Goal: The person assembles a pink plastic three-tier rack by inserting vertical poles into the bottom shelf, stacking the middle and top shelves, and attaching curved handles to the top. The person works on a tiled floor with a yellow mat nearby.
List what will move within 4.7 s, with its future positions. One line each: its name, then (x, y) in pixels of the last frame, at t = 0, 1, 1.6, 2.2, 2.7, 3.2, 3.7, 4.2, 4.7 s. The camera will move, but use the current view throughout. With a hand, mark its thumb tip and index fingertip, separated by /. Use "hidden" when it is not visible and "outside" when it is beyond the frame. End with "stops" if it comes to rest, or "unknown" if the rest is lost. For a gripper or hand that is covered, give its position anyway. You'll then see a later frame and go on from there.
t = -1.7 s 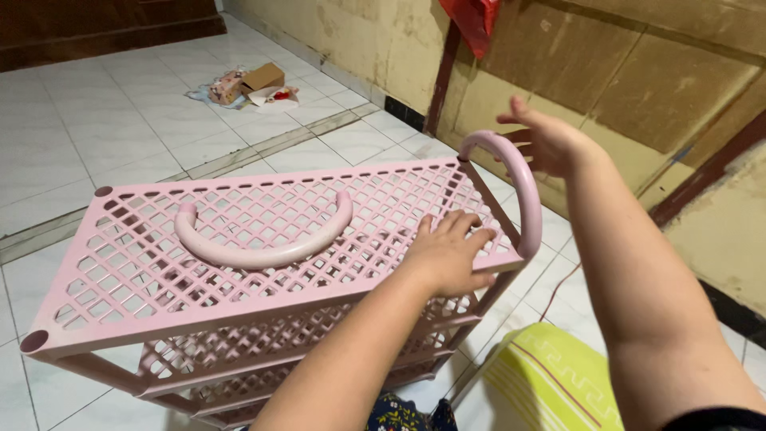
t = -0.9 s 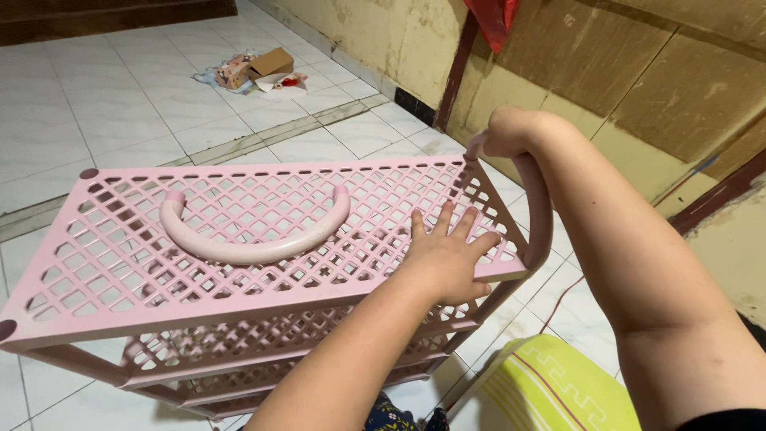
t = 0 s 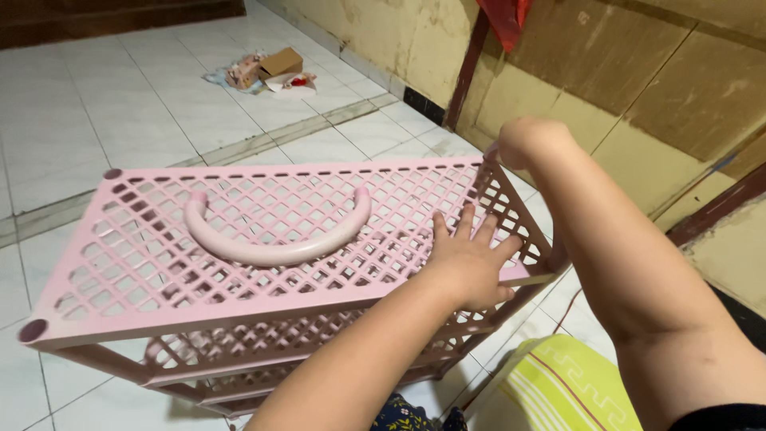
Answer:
pink plastic tiered rack: (299, 278) (299, 278) (338, 269) (305, 281) (314, 276) stops
curved pink handle: (545, 192) (512, 176) (432, 161) stops
curved pale pink handle: (275, 255) (275, 255) (261, 248) (137, 178) (15, 237) outside (1, 219) (3, 225) (19, 240)
left hand: (506, 295)/(514, 238) (511, 286)/(507, 236) (143, 232)/(99, 209) (130, 224)/(172, 228) (121, 226)/(166, 226) (119, 228)/(163, 239) (123, 249)/(148, 251) (124, 249)/(148, 250) (63, 145)/(76, 156)
right hand: (502, 153)/(495, 153) (491, 157)/(504, 151) (298, 243)/(301, 210) (204, 182)/(231, 182) (62, 144)/(85, 164) (5, 180)/(45, 173) (2, 187)/(52, 176) (2, 186)/(45, 173) (31, 182)/(30, 181)

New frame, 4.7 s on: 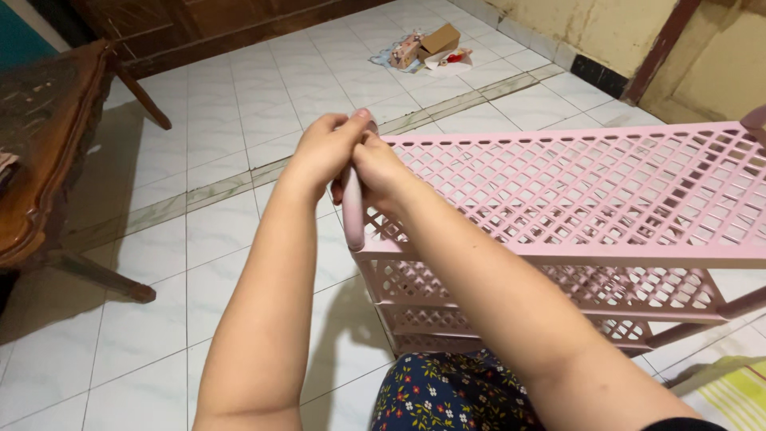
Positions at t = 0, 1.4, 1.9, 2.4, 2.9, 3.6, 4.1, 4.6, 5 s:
curved pale pink handle: (352, 180) (343, 175) (333, 162) hidden hidden (345, 186) stops
left hand: (359, 114)/(352, 124) (367, 137)/(373, 140) (358, 124)/(358, 133) (366, 139)/(354, 132) (371, 136)/(364, 130) (356, 138)/(348, 132) (361, 147)/(356, 136) (369, 142)/(359, 142) (379, 106)/(341, 110)
right hand: (340, 141)/(335, 141) (478, 130)/(489, 150) (477, 131)/(485, 150) (379, 143)/(393, 144) (376, 135)/(384, 141) (373, 135)/(381, 142) (373, 135)/(381, 144) (373, 137)/(379, 145) (405, 197)/(398, 155)

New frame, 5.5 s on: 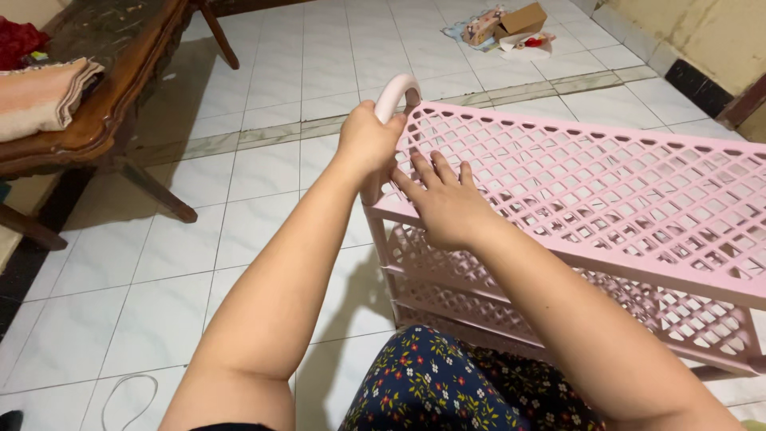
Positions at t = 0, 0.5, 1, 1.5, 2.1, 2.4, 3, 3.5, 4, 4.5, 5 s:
curved pale pink handle: (385, 110) (385, 113) (390, 140) (389, 139) (395, 103) (391, 106) (391, 103) (391, 96) (395, 97) stops
left hand: (402, 116)/(386, 120) (394, 122)/(380, 118) (425, 75)/(412, 86) (420, 102)/(414, 105) (409, 104)/(384, 106) (403, 118)/(382, 135) (399, 122)/(380, 138) (401, 107)/(384, 124) (405, 111)/(388, 130) stops
right hand: (432, 219)/(393, 166) (430, 226)/(396, 167) (508, 128)/(521, 99) (498, 134)/(510, 120) outside outside outside outside outside stops

